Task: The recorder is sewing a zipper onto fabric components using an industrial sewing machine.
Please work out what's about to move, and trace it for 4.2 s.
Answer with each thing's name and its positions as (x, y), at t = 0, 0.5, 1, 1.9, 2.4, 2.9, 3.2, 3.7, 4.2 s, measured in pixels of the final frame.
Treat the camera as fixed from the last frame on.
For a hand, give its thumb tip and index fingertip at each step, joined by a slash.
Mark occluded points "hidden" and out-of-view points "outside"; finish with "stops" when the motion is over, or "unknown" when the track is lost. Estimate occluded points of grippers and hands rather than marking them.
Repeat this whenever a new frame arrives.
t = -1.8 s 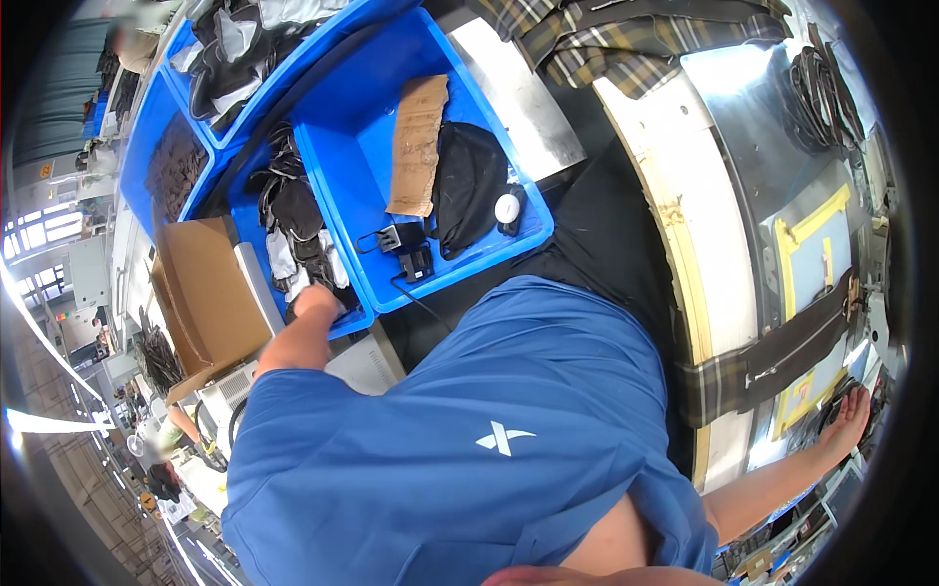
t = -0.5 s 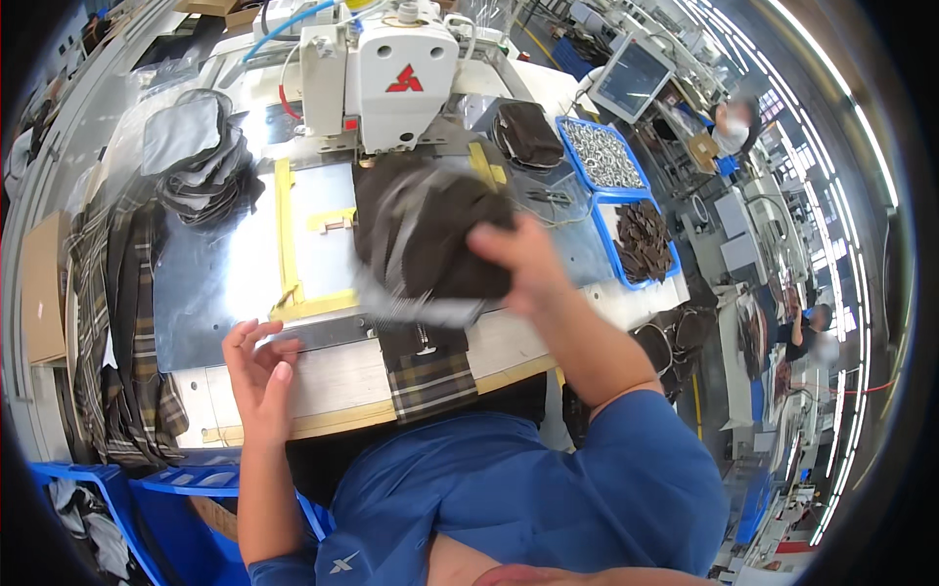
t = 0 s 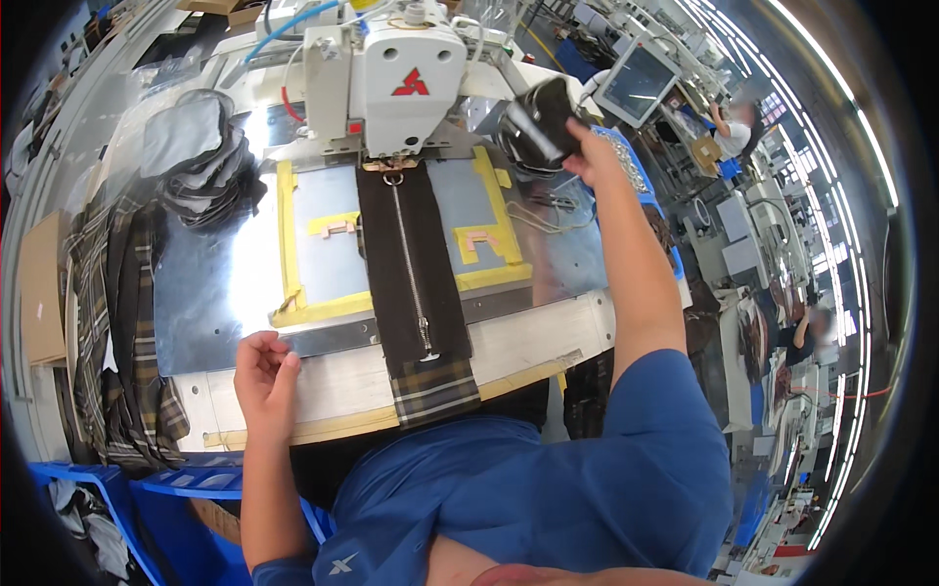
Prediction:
bundle of grey-lined pouches: hidden hidden hidden outside outside (279, 450) (296, 410) stops
left hand: (293, 360)/(276, 338) (204, 469)/(199, 469) outside outside outside (199, 568)/(202, 567) outside outside outside
right hand: (569, 117)/(565, 126) (575, 118)/(588, 111) (519, 101)/(523, 93) (470, 105)/(470, 98) (302, 295)/(279, 279) (273, 448)/(246, 420) (288, 404)/(267, 375) stops

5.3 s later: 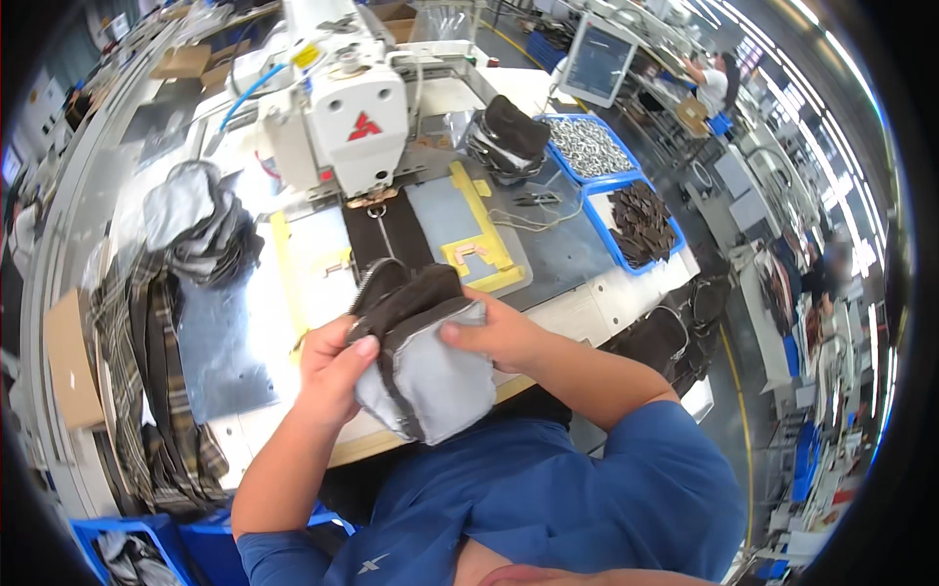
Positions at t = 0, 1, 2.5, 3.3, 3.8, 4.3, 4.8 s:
bundle of dark zippered pouches: (509, 133) (507, 135) (566, 99) (507, 138) (515, 133) (505, 129) (505, 129)
bundle of grey-lined pouches: (423, 352) (438, 312) (444, 311) (446, 309) (447, 309) (429, 272) (431, 293)
left hand: (369, 340)/(378, 342) (416, 294)/(419, 265) (426, 299)/(426, 281) (427, 300)/(426, 284) (430, 301)/(426, 286) (404, 265)/(396, 242) (424, 319)/(381, 265)
right hand: (436, 337)/(416, 291) (523, 167)/(529, 130) (593, 128)/(599, 122) (531, 164)/(536, 133) (537, 147)/(545, 141) (471, 201)/(467, 170) (449, 298)/(446, 244)

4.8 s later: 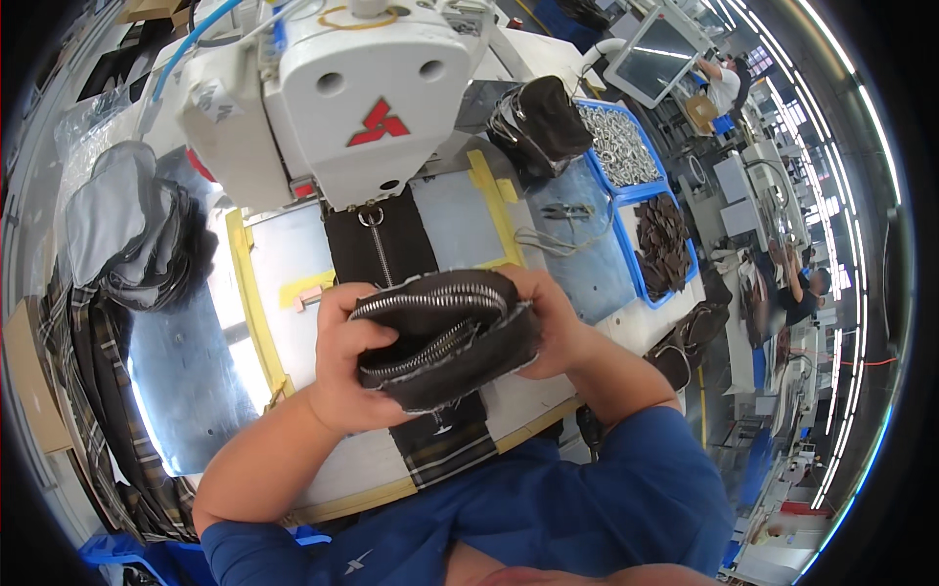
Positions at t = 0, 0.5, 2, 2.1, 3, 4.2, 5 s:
bundle of grey-lined pouches: (445, 340) (519, 216) (554, 112) stops
single grey-lined zippered pouch: (107, 217) (107, 217) (126, 188) (135, 182) (372, 318) (394, 332) (399, 337)
left hand: (439, 381)/(392, 328) (416, 356)/(348, 260) (122, 186)/(133, 168) (125, 189)/(136, 173) (346, 276)/(343, 271) (367, 312)/(366, 294) (366, 303)/(366, 295)
right hand: (473, 358)/(481, 296) (541, 231)/(574, 153) unknown

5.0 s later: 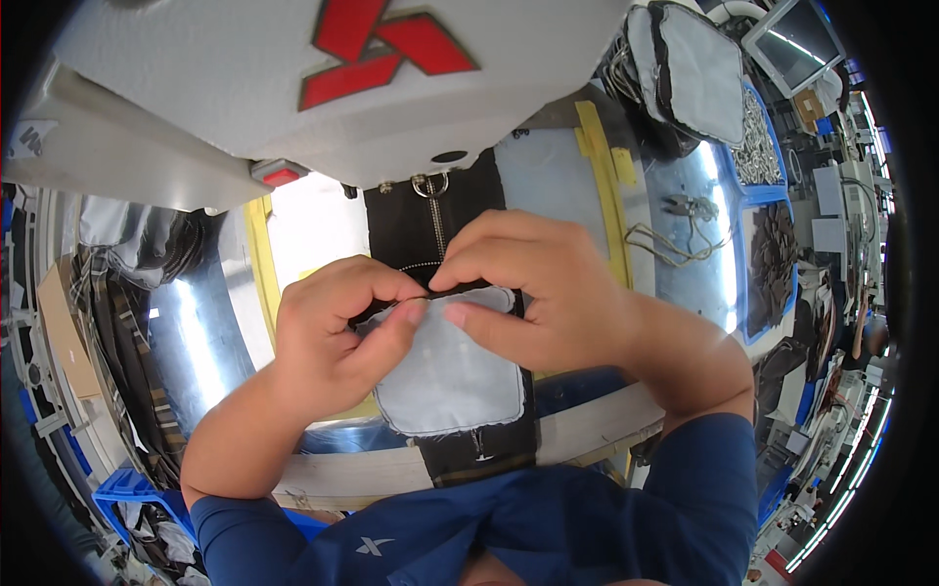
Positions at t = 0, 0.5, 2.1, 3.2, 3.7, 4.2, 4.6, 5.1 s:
single grey-lined zippered pouch: (448, 363) (448, 369) (427, 275) (443, 259) (455, 259) (449, 260) stops
left hand: (411, 308)/(410, 300) (416, 312)/(416, 304) (355, 203)/(364, 182) (368, 207)/(373, 186) unknown
right hand: (463, 304)/(450, 282) (458, 302)/(451, 289) (445, 178)/(466, 179) (450, 157)/(473, 161) (461, 160)/(483, 166) (464, 169)/(490, 176) (469, 164)/(493, 172) (463, 171)/(483, 180)

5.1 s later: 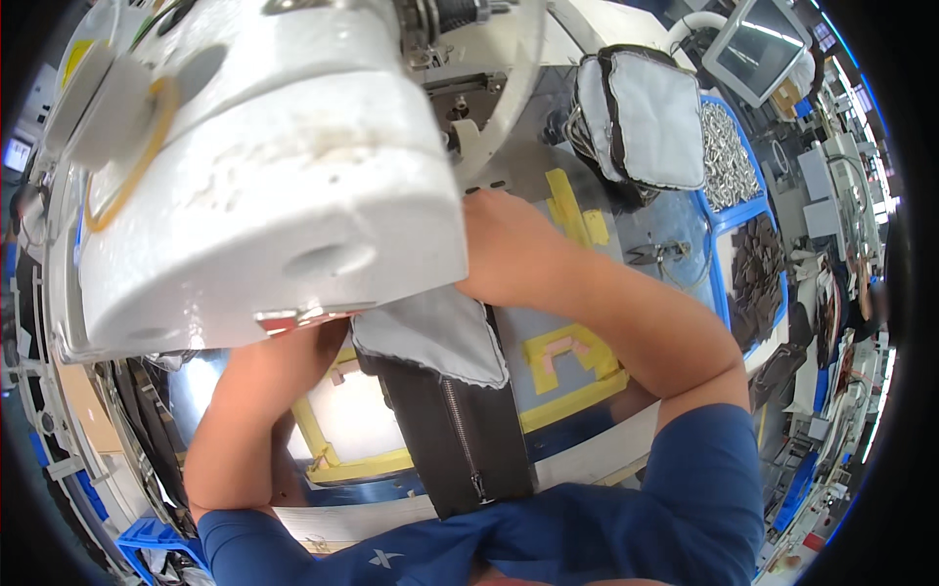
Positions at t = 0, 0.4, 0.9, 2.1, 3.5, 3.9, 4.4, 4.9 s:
single grey-lined zippered pouch: (430, 331) (450, 341) (451, 336) (421, 331) (437, 323) (442, 306) (384, 384) hidden
long dark zipper panel with plaid end: (459, 422) (459, 422) (459, 422) (459, 422) (459, 422) (459, 422) (502, 483) (458, 552)
left hand: (325, 310)/(330, 274) (440, 416)/(407, 373) (438, 404)/(439, 332) (407, 400)/(426, 363) (434, 423)/(471, 369) (448, 390)/(464, 354) (320, 384)/(300, 379) (451, 549)/(446, 501)
right hand: (440, 252)/(460, 256) (452, 248)/(461, 245) (464, 241)/(436, 231) (435, 251)/(415, 237) (466, 236)/(467, 232) (466, 242)/(481, 236) (533, 400)/(542, 360) (543, 541)/(556, 514)

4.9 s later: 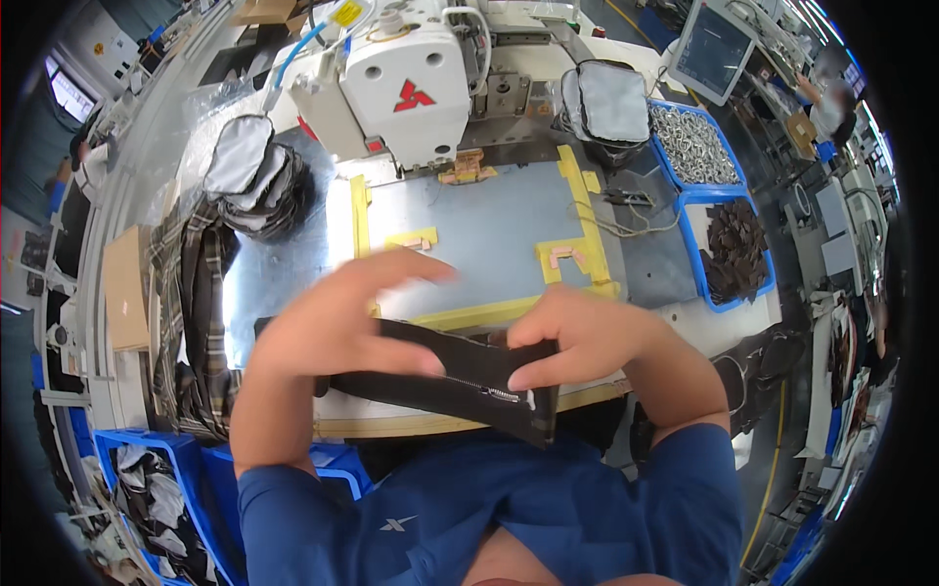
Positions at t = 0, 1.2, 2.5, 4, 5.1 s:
single grey-lined zippered pouch: hidden (455, 402) (472, 369) (493, 342) (481, 353)
long dark zipper panel with plaid end: (440, 378) (399, 197) (461, 241) (475, 219) (458, 218)
left hand: (435, 345)/(440, 277) (362, 83)/(360, 64) (464, 233)/(461, 209) (448, 301)/(470, 285) (448, 284)/(455, 284)
right hand: (518, 381)/(533, 369) (452, 390)/(431, 348) (466, 191)/(460, 175) (475, 258)/(461, 216) (474, 236)/(465, 173)

